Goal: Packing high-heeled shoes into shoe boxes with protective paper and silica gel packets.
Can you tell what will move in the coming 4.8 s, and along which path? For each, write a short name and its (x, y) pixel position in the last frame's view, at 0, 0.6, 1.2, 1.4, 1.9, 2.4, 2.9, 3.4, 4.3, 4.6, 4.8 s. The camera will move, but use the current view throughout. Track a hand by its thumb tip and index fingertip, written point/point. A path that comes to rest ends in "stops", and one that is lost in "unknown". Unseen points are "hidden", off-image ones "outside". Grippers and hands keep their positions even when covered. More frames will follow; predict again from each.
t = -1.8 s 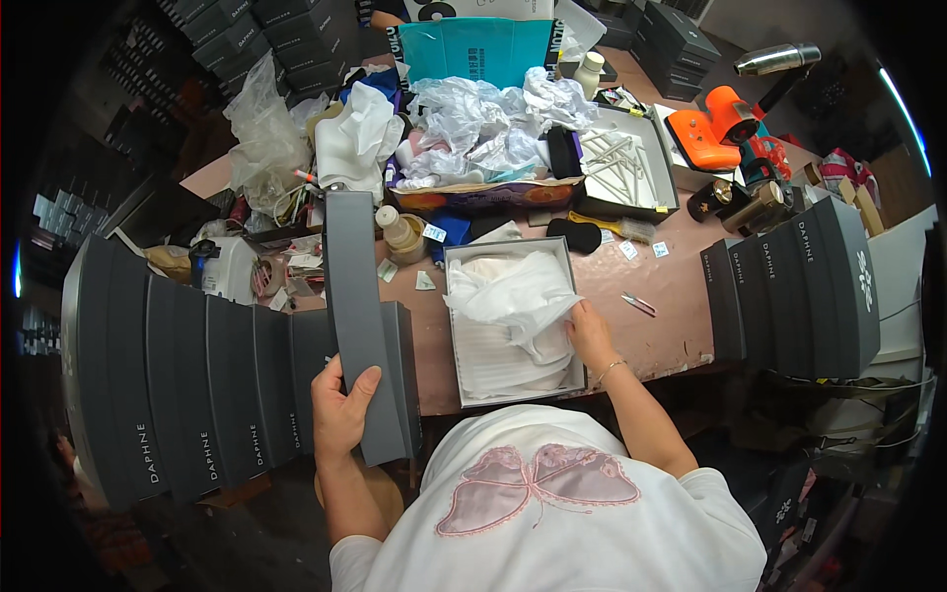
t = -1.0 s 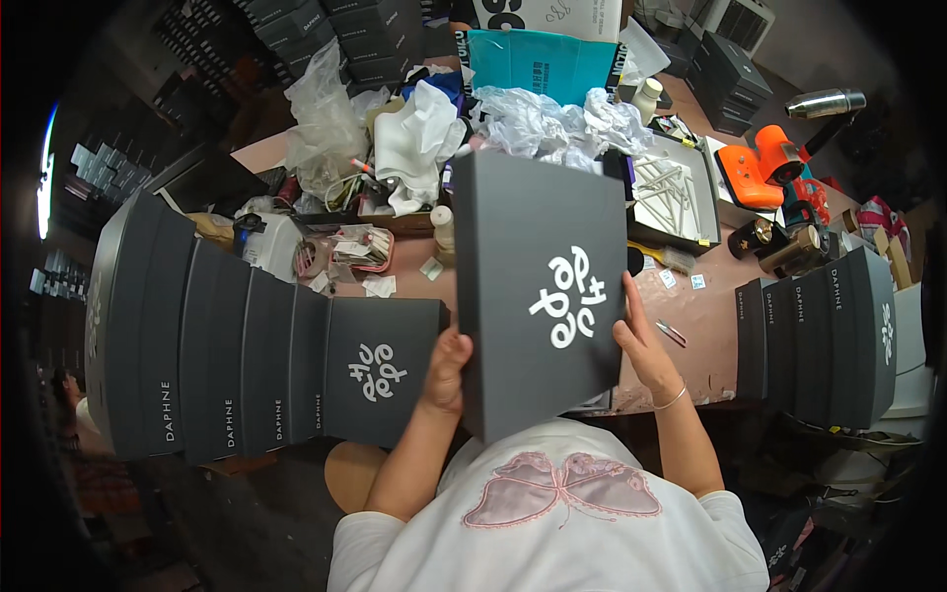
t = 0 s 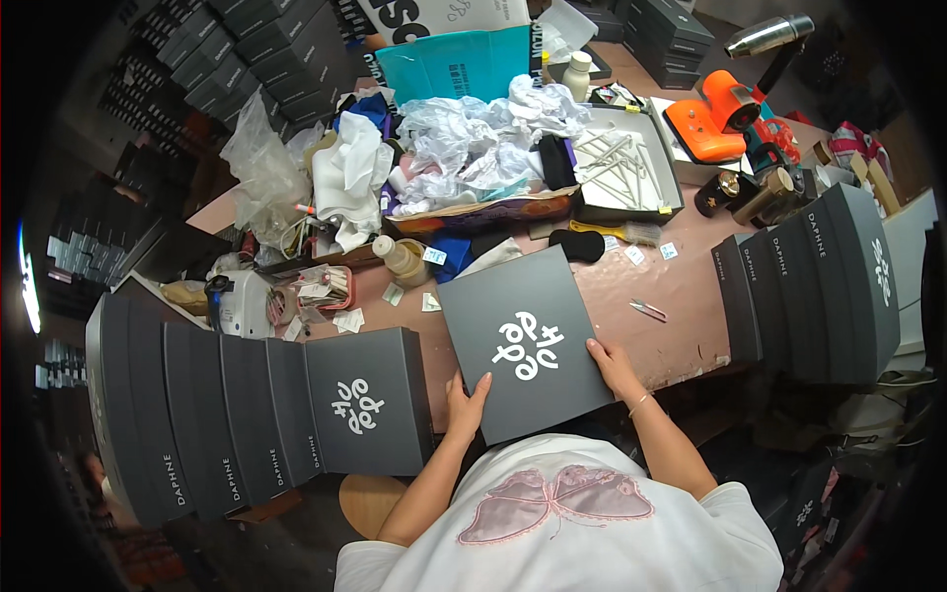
gray shoe box lid: (525, 345) (648, 279) (899, 240) stops
gray shoe box base: (528, 360) (659, 287) (873, 252) stops
gray shoe box lid: (360, 403) (360, 403) (360, 403) (360, 403) (363, 403) (516, 377) (512, 358) (373, 387) (334, 379) stops
gray shoe box base: (419, 392) (419, 392) (419, 392) (419, 392) (378, 406) (519, 388) (519, 395) (496, 380) stops
white ribbed foam sheet: hidden hidden hidden hidden hidden hidden hidden (507, 365) (393, 395) (383, 405) (383, 405)
left hand: (487, 375)/(467, 364) (560, 312)/(590, 291) (790, 407)/(798, 353) (449, 379)/(432, 354) (347, 457)/(329, 448) (468, 396)/(474, 393) (446, 385)/(468, 381) (401, 419)/(359, 362) (516, 418)/(501, 379) (460, 410)/(439, 379) (444, 395)/(425, 369)
right hand: (589, 340)/(586, 341) (718, 463)/(770, 348) unknown

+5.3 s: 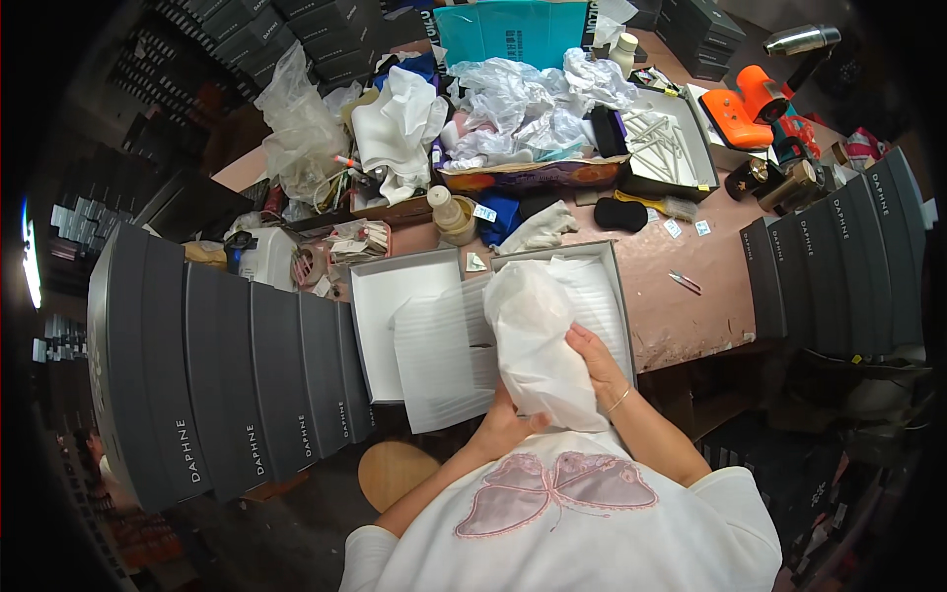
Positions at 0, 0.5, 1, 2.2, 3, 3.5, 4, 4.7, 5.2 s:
champagne satin high-heeled shoe: (537, 337) (525, 329) (524, 323) (585, 297) (525, 327) (491, 319) (515, 354) (505, 367) (500, 363)
white shoe dust bag: (539, 343) (518, 336) (519, 326) (323, 288) (385, 330) stops
white shoe support stick: hidden hidden hidden (611, 298) (582, 337) (562, 361) hidden hidden hidden
translucent shoe shaper insert: hidden hidden hidden hidden hidden hidden (511, 321) (523, 341) (543, 359)
left hand: (545, 407)/(527, 359) (472, 338)/(478, 324) (482, 361)/(473, 333) (256, 330)/(269, 317) (527, 346)/(480, 294) (475, 313)/(471, 270) (474, 323)/(532, 326) (462, 344)/(500, 337) (461, 343)/(497, 337)
right hand: (564, 332)/(551, 322) (534, 332)/(537, 315) (534, 324)/(562, 265) (674, 324)/(654, 305) (529, 381)/(527, 375) (546, 363)/(556, 383) (547, 330)/(536, 324) (545, 345)/(540, 327) (565, 335)/(566, 314)

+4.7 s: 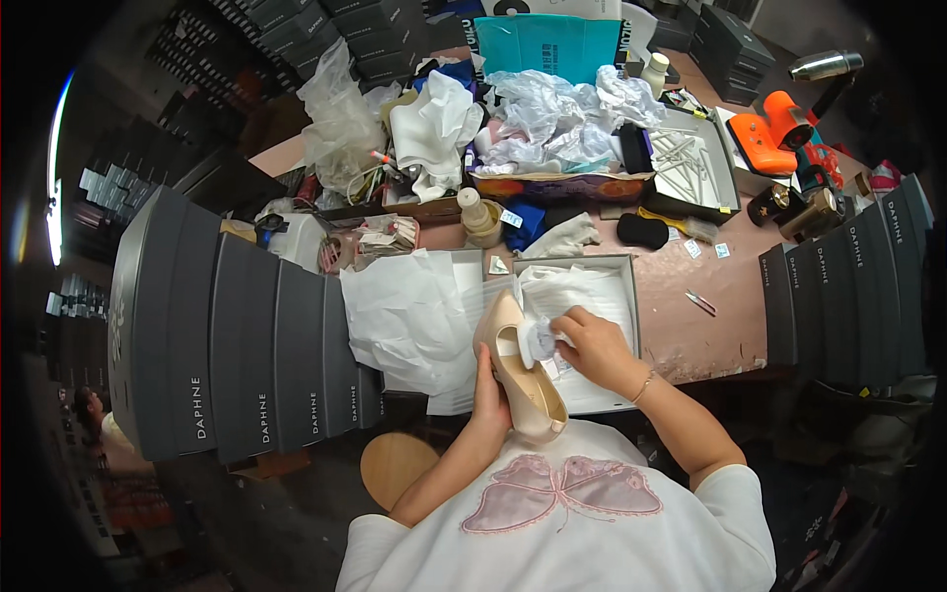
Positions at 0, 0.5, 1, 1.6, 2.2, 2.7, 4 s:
champagne satin high-heeled shoe: (518, 367) (513, 363) (510, 357) (532, 319) (551, 390) (543, 378) (528, 384)
translucent shoe shaper insert: (537, 342) (555, 362) hidden hidden hidden hidden hidden
white toe insert pad: (509, 339) (505, 339) hidden hidden (575, 321) stops
left hand: (478, 340)/(515, 338) (477, 340)/(513, 338) (473, 337)/(496, 333) (526, 382)/(470, 281) (526, 429)/(528, 342) (510, 288)/(526, 304) (492, 321)/(496, 308)
right hand: (558, 348)/(554, 330) (578, 340)/(581, 320) (562, 374)/(567, 368) (569, 319)/(551, 278) (590, 389)/(540, 340) (550, 409)/(539, 368) (533, 394)/(527, 389)

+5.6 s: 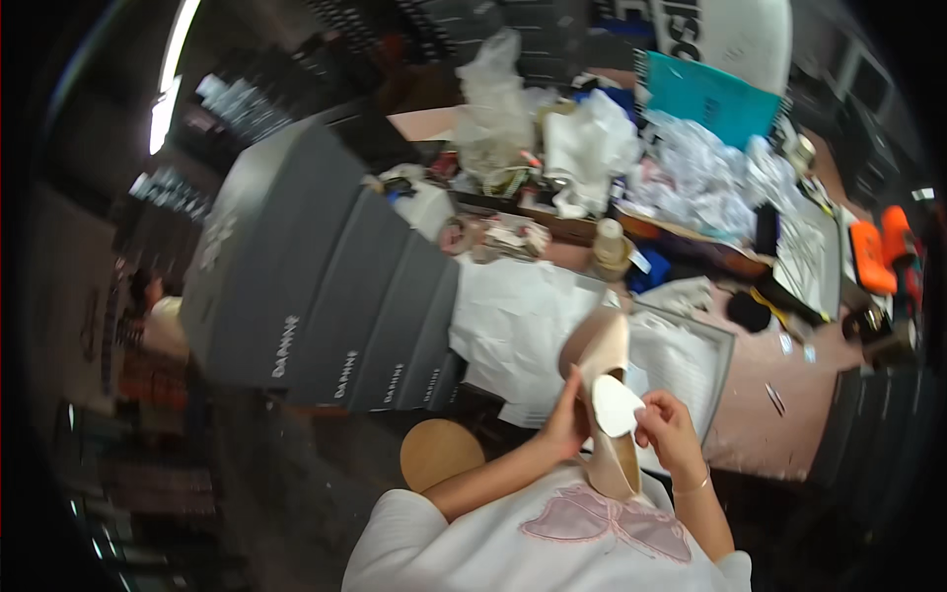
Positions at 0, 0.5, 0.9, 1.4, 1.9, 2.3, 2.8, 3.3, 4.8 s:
champagne satin high-heeled shoe: (607, 397) (600, 397) (594, 413) (568, 412) (590, 411) (592, 405) (568, 401) (574, 404) (626, 388)
translucent shoe shaper insert: hidden hidden hidden (615, 401) (621, 399) (609, 396) (569, 372) (577, 379) hidden
white toe insert pad: (616, 404) (623, 396) (600, 395) (570, 389) (589, 390) (579, 386) (566, 381) (574, 389) hidden
small clear bag of heel tips: hidden hidden hidden hidden hidden hidden (639, 422) (629, 400) hidden
left hand: (571, 368)/(606, 373) (576, 369)/(595, 376) (567, 381)/(603, 387) (538, 375)/(587, 395) (561, 376)/(608, 391) (582, 384)/(600, 381) (538, 374)/(583, 385) (535, 371)/(589, 383) (606, 370)/(659, 365)
right hand: (629, 413)/(631, 406) (622, 441)/(622, 433) (605, 415)/(607, 411) (631, 387)/(631, 370) (624, 407)/(627, 387) (620, 409)/(622, 393) (625, 407)/(634, 354) (621, 412)/(630, 398) (654, 460)/(660, 437)

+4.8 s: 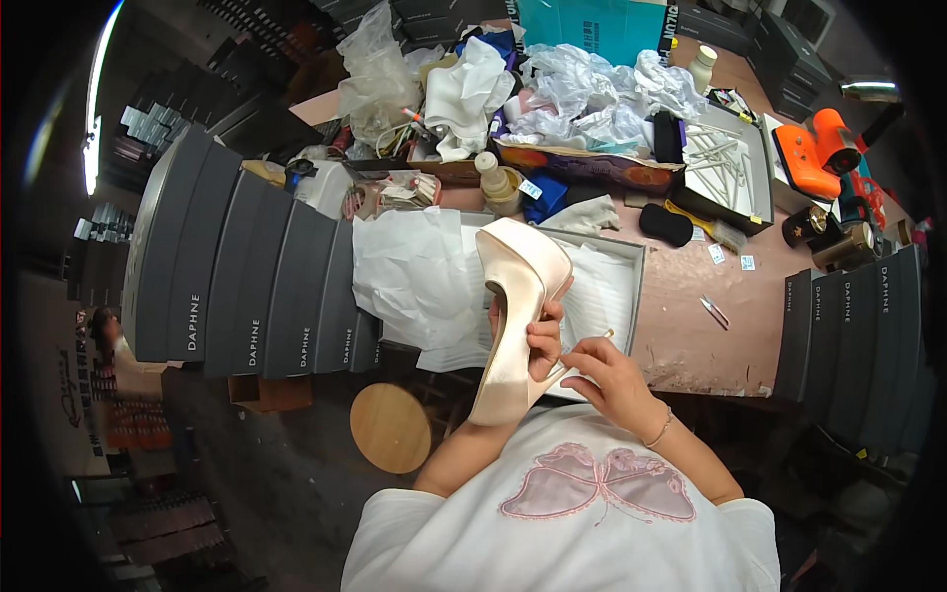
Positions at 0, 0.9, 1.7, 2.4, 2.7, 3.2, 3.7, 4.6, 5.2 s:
champagne satin high-heeled shoe: (516, 311) (413, 293) (454, 352) (541, 356) (532, 352) (506, 342) (500, 343) (475, 308) (600, 326)
left hand: (494, 295)/(552, 283) (458, 269)/(520, 286) (479, 337)/(510, 379) (513, 337)/(561, 366) (514, 315)/(566, 338) (488, 321)/(542, 346) (488, 325)/(542, 345) (478, 293)/(540, 273) (549, 279)/(562, 271)
right hand: (564, 387)/(564, 360) (477, 409)/(466, 357) (531, 358)/(543, 289) (576, 323)/(565, 295) (592, 323)/(568, 296) (557, 361)/(585, 304) (542, 396)/(551, 358) (522, 420)/(578, 345) (667, 395)/(642, 365)

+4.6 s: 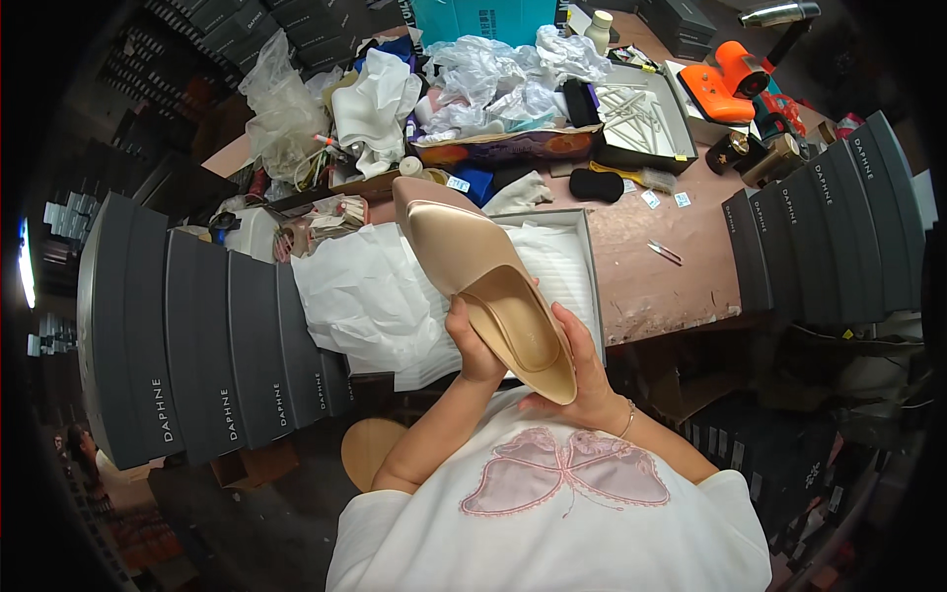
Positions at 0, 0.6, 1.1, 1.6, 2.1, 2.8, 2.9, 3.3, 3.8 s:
white ribbed foam sheet: (552, 274) (552, 274) (552, 274) (526, 271) (543, 274) (544, 228) (525, 282) stops
champagne satin high-heeled shoe: (482, 289) (589, 283) (673, 252) (640, 263) stops
champagne satin high-heeled shoe: hidden hidden hidden hidden hidden (469, 295) (448, 303) (416, 326) (431, 330)
white shoe dust bag: hidden hidden (502, 240) (502, 240) (502, 240) (473, 284) (447, 292) (400, 311) (409, 315)
blue-printed silica gel packet: (514, 302) (514, 302) (514, 302) (514, 302) (514, 302) (514, 302) (514, 302) (591, 226) (567, 231)
left hand: (445, 294)/(499, 259) (506, 264)/(514, 254) (469, 267)/(472, 260) (511, 305)/(485, 295) (640, 402)/(658, 374) (500, 320)/(516, 303) (472, 337)/(483, 307) (433, 362)/(446, 335) (468, 385)/(456, 341)
right hand: (525, 407)/(557, 316) (653, 339)/(618, 321) (675, 322)/(679, 297) (556, 294)/(559, 282) (522, 301)/(512, 266) (542, 288)/(532, 267) (613, 221)/(611, 206) (584, 242)/(586, 239) (567, 238)/(565, 226)

